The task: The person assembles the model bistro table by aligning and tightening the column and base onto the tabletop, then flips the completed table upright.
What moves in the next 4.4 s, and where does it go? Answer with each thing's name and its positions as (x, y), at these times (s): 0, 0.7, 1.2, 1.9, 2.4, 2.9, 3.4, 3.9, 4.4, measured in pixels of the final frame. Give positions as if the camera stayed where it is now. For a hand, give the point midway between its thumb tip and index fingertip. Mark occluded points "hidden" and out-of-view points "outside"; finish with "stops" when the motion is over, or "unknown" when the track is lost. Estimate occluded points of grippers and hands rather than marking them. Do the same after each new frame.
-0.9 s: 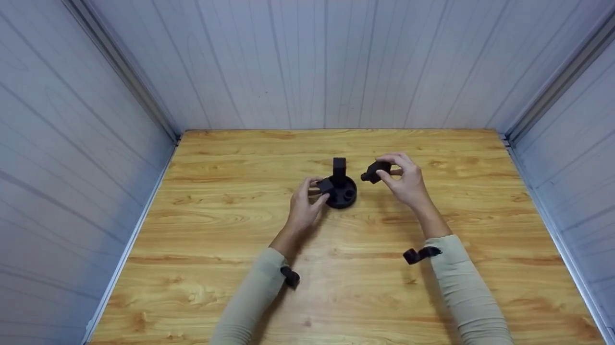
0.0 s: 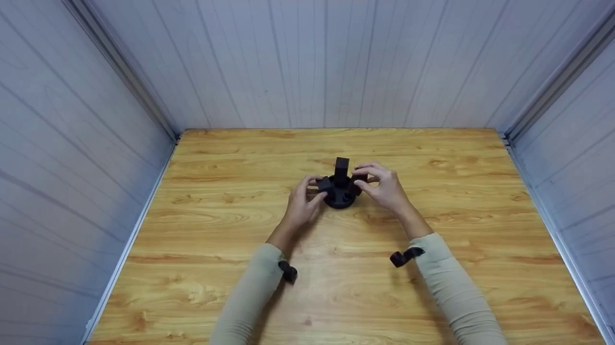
black screw-in table leg: (358, 182) (348, 185) (349, 186) (352, 184) (354, 189) (354, 190) (348, 191) (347, 190) (347, 185)
right hand: (351, 175) (341, 182) (342, 181) (350, 177) (348, 187) (352, 189) (341, 189) (345, 185) (344, 182)

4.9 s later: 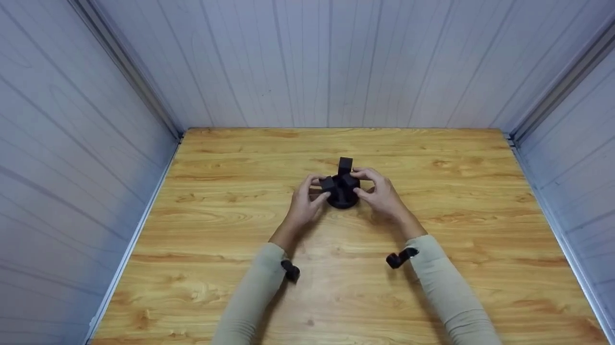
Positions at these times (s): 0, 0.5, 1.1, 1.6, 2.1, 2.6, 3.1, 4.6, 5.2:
black round tabletop with attached legs: (342, 194) (342, 193) (343, 194) (342, 194) (343, 193) (342, 194) (344, 194) (346, 183) (346, 180)
black screw-in table leg: (351, 184) (355, 185) (357, 190) (356, 190) (356, 190) (356, 190) (359, 179) (356, 163) hidden
right hand: (349, 180) (350, 179) (352, 187) (351, 190) (357, 191) (357, 189) (362, 171) (360, 179) (356, 173)

